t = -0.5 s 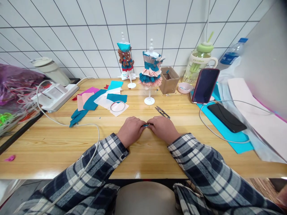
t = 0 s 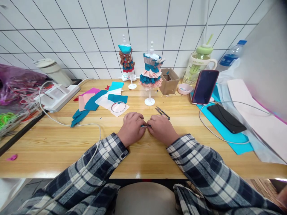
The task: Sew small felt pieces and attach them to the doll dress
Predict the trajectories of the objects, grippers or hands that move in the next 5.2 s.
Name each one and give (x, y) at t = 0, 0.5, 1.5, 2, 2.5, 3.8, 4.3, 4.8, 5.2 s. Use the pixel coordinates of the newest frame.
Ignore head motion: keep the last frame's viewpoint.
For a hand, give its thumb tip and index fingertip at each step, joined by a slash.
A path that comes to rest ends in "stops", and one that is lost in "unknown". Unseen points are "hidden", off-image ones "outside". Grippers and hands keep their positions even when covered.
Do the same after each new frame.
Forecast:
small teal and pink felt piece: (145, 125) (146, 125) (146, 121) (143, 116) (143, 119) (144, 122) (140, 117) (140, 116) (145, 119)
left hand: (145, 128)/(146, 126) (144, 126)/(145, 126) (143, 123)/(143, 124) (141, 120)/(141, 121) (142, 119)/(141, 120) (145, 120)/(144, 121) (140, 116)/(140, 117) (139, 116)/(139, 118) (141, 119)/(143, 119)
right hand: (148, 126)/(150, 127) (148, 124)/(149, 123) (165, 111)/(166, 110) (158, 111)/(158, 112) (146, 117)/(144, 122) (144, 121)/(145, 122) (144, 122)/(143, 119) (153, 114)/(153, 110) (148, 123)/(148, 123)

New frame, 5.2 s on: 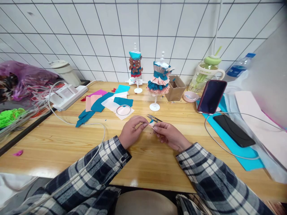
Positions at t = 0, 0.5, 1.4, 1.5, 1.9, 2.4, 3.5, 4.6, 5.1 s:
small teal and pink felt piece: (151, 124) (156, 143) (150, 128) stops
left hand: (147, 124)/(148, 125) (152, 139)/(155, 142) (150, 126)/(151, 127) (151, 126)/(152, 128) (151, 125)/(152, 132) (152, 127)/(151, 127) (153, 130)/(154, 134) (153, 131)/(153, 137) (152, 129)/(149, 136)
right hand: (154, 129)/(153, 129) (155, 134)/(152, 136) (153, 129)/(152, 128) (153, 128)/(152, 127) (154, 126)/(153, 127) (154, 126)/(153, 127) (152, 127)/(153, 125) (156, 126)/(154, 119) (153, 129)/(155, 128)

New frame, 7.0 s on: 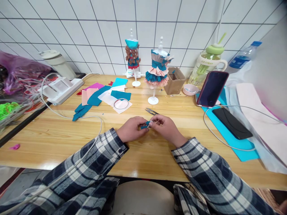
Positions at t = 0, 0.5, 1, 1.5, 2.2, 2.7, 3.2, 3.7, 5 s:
small teal and pink felt piece: (147, 124) (149, 120) (146, 117) (147, 119) (148, 125) (149, 126) (148, 122) (142, 113) (145, 117)
black thread snips: (152, 112) (152, 112) (152, 112) (152, 112) (152, 112) (152, 112) (153, 113) (159, 113) (148, 122)
left hand: (149, 129)/(149, 129) (148, 121)/(146, 127) (147, 119)/(144, 127) (147, 120)/(144, 127) (149, 127)/(149, 131) (149, 122)/(147, 132) (147, 123)/(146, 126) (141, 114)/(141, 117) (145, 118)/(144, 121)
right hand: (150, 124)/(151, 124) (151, 122)/(151, 122) (149, 123)/(149, 122) (151, 123)/(150, 119) (150, 128)/(143, 124) (151, 126)/(148, 124) (155, 119)/(153, 115) (160, 118)/(158, 116) (148, 121)/(147, 128)

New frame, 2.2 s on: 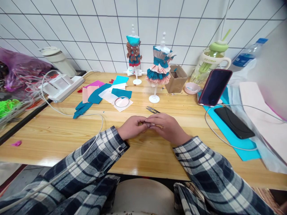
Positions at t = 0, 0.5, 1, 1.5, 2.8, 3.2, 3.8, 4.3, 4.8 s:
small teal and pink felt piece: (148, 124) (149, 124) (149, 120) (143, 112) (146, 115) (145, 116) stops
black thread snips: (153, 110) (153, 110) (155, 111) (160, 111) (149, 120) (149, 121) (150, 121) (155, 112) (150, 119)
left hand: (150, 125)/(150, 129) (150, 121)/(148, 130) (148, 121)/(147, 124) (142, 113)/(142, 115) (146, 116)/(145, 120) (146, 116)/(145, 120) (146, 116)/(146, 119) (148, 117)/(148, 121) (146, 117)/(146, 121)
right hand: (151, 127)/(144, 122) (152, 124)/(149, 123) (156, 117)/(154, 113) (161, 117)/(159, 115) (149, 119)/(148, 127) (149, 119)/(149, 127) (150, 118)/(151, 127) (157, 113)/(152, 117) (151, 119)/(151, 128)

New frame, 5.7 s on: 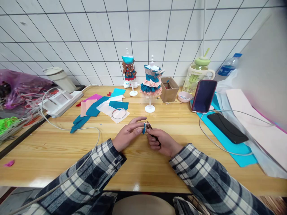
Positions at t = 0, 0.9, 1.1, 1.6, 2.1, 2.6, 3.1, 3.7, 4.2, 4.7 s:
black thread snips: (152, 132) (157, 124) (156, 124) (153, 128) (153, 127) (153, 128) (145, 129) (146, 130) (146, 128) (159, 124)
left hand: (142, 130)/(149, 125) (133, 127)/(143, 126) (133, 125)/(136, 124) (145, 132)/(144, 133) (144, 131)/(143, 133) (146, 132)/(145, 132) (141, 126)/(142, 127) (144, 130)/(144, 131) (143, 128)/(144, 130) (142, 128)/(145, 126)
right hand: (147, 128)/(146, 131) (149, 129)/(149, 127) (148, 130)/(148, 129) (146, 133)/(145, 131) (146, 132)/(147, 133) (147, 130)/(149, 131) (146, 131)/(146, 138) (145, 131)/(147, 138) (148, 128)/(150, 136) (159, 125)/(158, 124)

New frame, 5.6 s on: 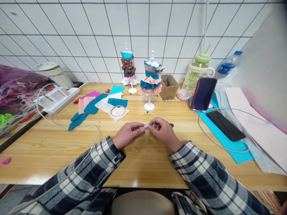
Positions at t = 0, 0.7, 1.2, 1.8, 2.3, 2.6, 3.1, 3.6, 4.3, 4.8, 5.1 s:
left hand: (147, 130)/(149, 128) (144, 126)/(144, 128) (147, 128)/(147, 127) (146, 128)/(144, 130) (145, 129)/(143, 131) (144, 128)/(142, 131) (144, 131)/(143, 132) (145, 129)/(143, 131) (144, 129)/(145, 129) (145, 128)/(144, 131) (146, 131)/(146, 132)

